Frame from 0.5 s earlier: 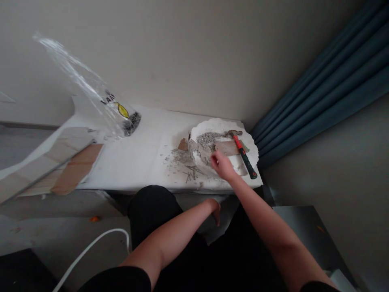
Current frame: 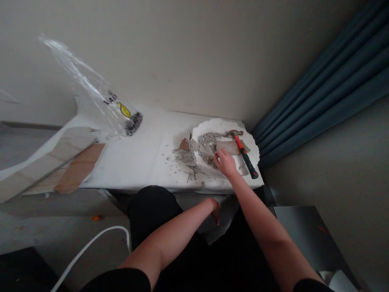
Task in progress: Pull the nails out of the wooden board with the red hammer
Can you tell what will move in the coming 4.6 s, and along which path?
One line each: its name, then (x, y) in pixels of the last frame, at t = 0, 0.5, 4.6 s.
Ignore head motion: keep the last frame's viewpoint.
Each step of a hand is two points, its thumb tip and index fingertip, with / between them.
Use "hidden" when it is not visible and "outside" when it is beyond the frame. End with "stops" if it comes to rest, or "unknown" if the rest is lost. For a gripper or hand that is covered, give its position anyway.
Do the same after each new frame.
small metal nail: (216, 155) (223, 151) hidden
right hand: (215, 157)/(214, 157) (224, 154)/(223, 155) (225, 154)/(225, 155)

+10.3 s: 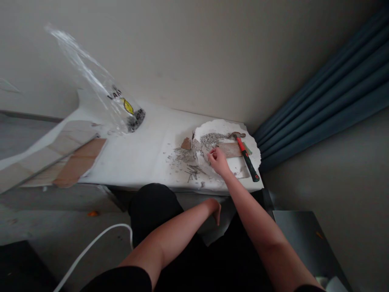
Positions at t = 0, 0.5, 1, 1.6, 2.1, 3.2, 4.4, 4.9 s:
small metal nail: (210, 154) (221, 152) stops
right hand: (208, 155)/(207, 155) (222, 156)/(222, 157) stops

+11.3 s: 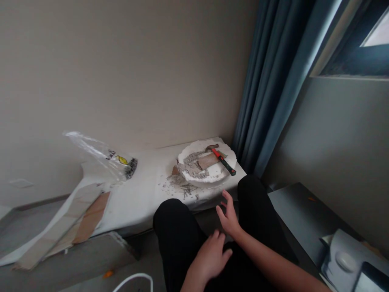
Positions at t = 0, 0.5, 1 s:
right hand: (218, 207)/(223, 193) (225, 174)/(230, 160) (217, 189)/(215, 179)

